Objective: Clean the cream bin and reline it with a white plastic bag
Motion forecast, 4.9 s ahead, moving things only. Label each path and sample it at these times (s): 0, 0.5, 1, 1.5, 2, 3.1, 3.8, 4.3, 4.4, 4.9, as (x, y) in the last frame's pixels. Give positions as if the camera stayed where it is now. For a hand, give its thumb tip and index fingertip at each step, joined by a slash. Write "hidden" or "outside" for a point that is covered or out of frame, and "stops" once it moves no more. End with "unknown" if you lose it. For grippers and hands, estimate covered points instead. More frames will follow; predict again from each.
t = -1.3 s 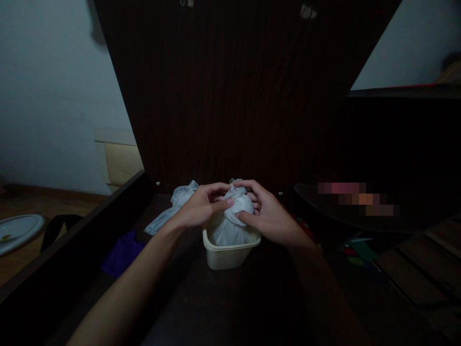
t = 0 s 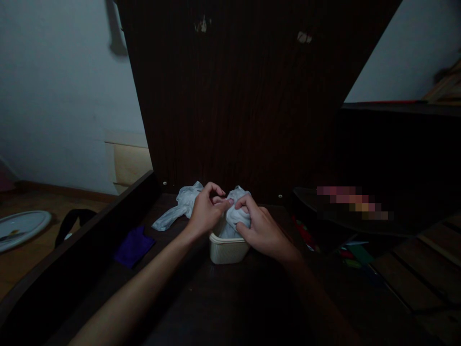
left hand: (234, 202)/(224, 196) (240, 222)/(244, 204) (234, 216)/(244, 196) (232, 205)/(235, 188) (232, 210)/(237, 190) (231, 209)/(236, 190) (233, 214)/(237, 196) (231, 203)/(231, 190) (231, 203)/(231, 195) (242, 209)/(237, 202)
right hand: (240, 223)/(235, 210) (245, 217)/(234, 203) (242, 218)/(227, 199) (243, 208)/(237, 197) (243, 209)/(239, 196) (240, 216)/(237, 197) (245, 208)/(231, 196) (238, 212)/(234, 196) (240, 216)/(233, 198) (243, 210)/(238, 194)

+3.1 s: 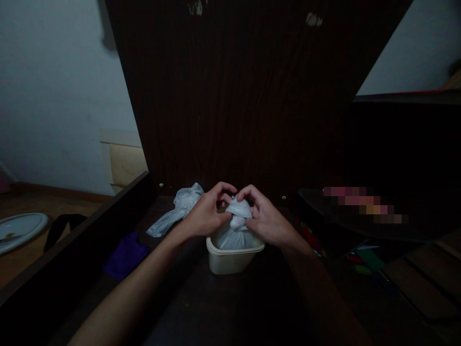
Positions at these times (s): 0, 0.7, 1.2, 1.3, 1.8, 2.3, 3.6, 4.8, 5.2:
left hand: (231, 216)/(236, 194) (234, 222)/(238, 201) (231, 209)/(232, 194) (231, 209)/(231, 200) (244, 216)/(238, 208) (238, 225)/(242, 209) (232, 212)/(231, 210) (226, 194)/(219, 194) (225, 196)/(226, 198)
right hand: (242, 225)/(238, 202) (247, 214)/(232, 201) (240, 219)/(235, 201) (241, 224)/(234, 203) (245, 217)/(239, 198) (246, 216)/(242, 194) (250, 210)/(238, 208) (249, 215)/(233, 210) (237, 213)/(233, 211)

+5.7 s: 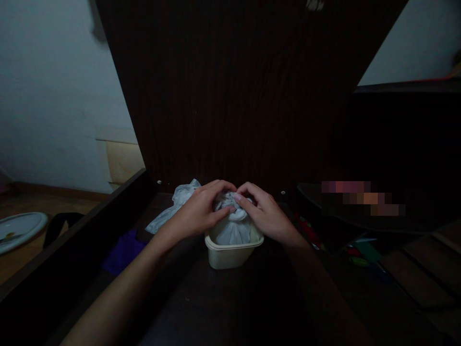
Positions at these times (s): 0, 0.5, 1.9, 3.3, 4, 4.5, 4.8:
left hand: (233, 208)/(237, 194) (230, 199)/(226, 200) (234, 191)/(233, 194) (227, 219)/(234, 216) (242, 212)/(240, 198) (242, 220)/(241, 207) (245, 214)/(246, 202)
right hand: (235, 196)/(234, 202) (241, 210)/(235, 205) (227, 207)/(228, 203) (238, 205)/(244, 204) (241, 206)/(244, 202) stops

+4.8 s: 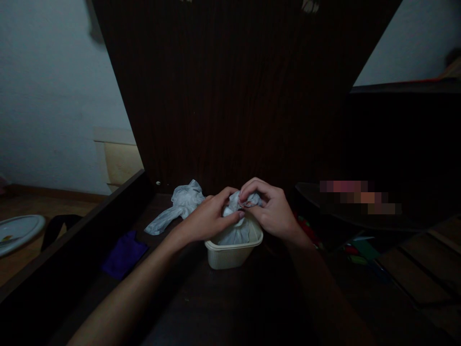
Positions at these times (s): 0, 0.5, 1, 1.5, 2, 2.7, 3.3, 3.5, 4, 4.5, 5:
left hand: (244, 214)/(244, 202) (240, 218)/(240, 219) (238, 216)/(239, 214) (239, 218)/(232, 214) (236, 221)/(230, 217) (234, 219)/(237, 211) (245, 215)/(238, 216) (244, 220)/(236, 217) (243, 218)/(243, 202) (244, 221)/(240, 218) (239, 214)/(238, 212)
right hand: (243, 203)/(242, 203) (251, 198)/(251, 201) (245, 202)/(241, 200) (244, 201)/(243, 206) (246, 194)/(246, 194) (247, 193)/(247, 198) (246, 190)/(246, 191) (248, 187)/(248, 189) (244, 196)/(240, 181) (249, 184)/(251, 193) (243, 212)/(240, 179)

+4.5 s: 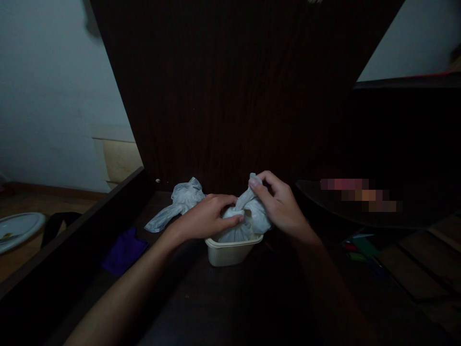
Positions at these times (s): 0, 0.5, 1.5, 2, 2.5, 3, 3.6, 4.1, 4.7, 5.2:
white plastic bin liner: (245, 214) (243, 215) (234, 207) (239, 205) (244, 205) (240, 202) (244, 200) (245, 200) (243, 199) (234, 201)
left hand: (244, 218)/(240, 215) (240, 212)/(239, 210) (233, 201)/(234, 199) (244, 212)/(235, 213) (250, 212)/(248, 214) (244, 211)/(238, 217) (238, 214)/(238, 214) (239, 220)/(239, 219) (249, 210)/(247, 204) (242, 195)/(242, 188)
right hand: (250, 182)/(251, 191) (243, 209)/(241, 176) (232, 202)/(231, 202) (244, 182)/(241, 185) (255, 175)/(250, 173) (246, 169)/(254, 170) (263, 156)/(275, 155) (266, 154)/(270, 150) (260, 145)/(257, 145) (246, 181)/(239, 184)

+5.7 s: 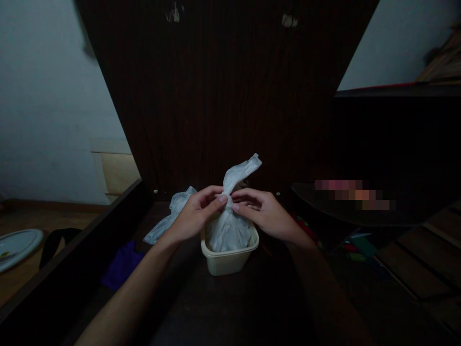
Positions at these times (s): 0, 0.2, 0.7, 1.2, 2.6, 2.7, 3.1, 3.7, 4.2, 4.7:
left hand: (231, 198)/(232, 195) (231, 199)/(231, 195) (231, 200)/(231, 196) (232, 202)/(231, 195) (226, 194)/(215, 187) (226, 196)/(212, 190) (225, 193)/(216, 202) (227, 194)/(220, 203) (228, 194)/(219, 199) (212, 191)/(198, 175)
right hand: (230, 208)/(227, 200) (230, 209)/(227, 200) (233, 209)/(233, 204) (227, 208)/(221, 198) (222, 215)/(224, 208) (224, 214)/(225, 207) (228, 210)/(226, 204) (219, 219)/(228, 216) (220, 219)/(228, 222) (222, 226)/(232, 226)

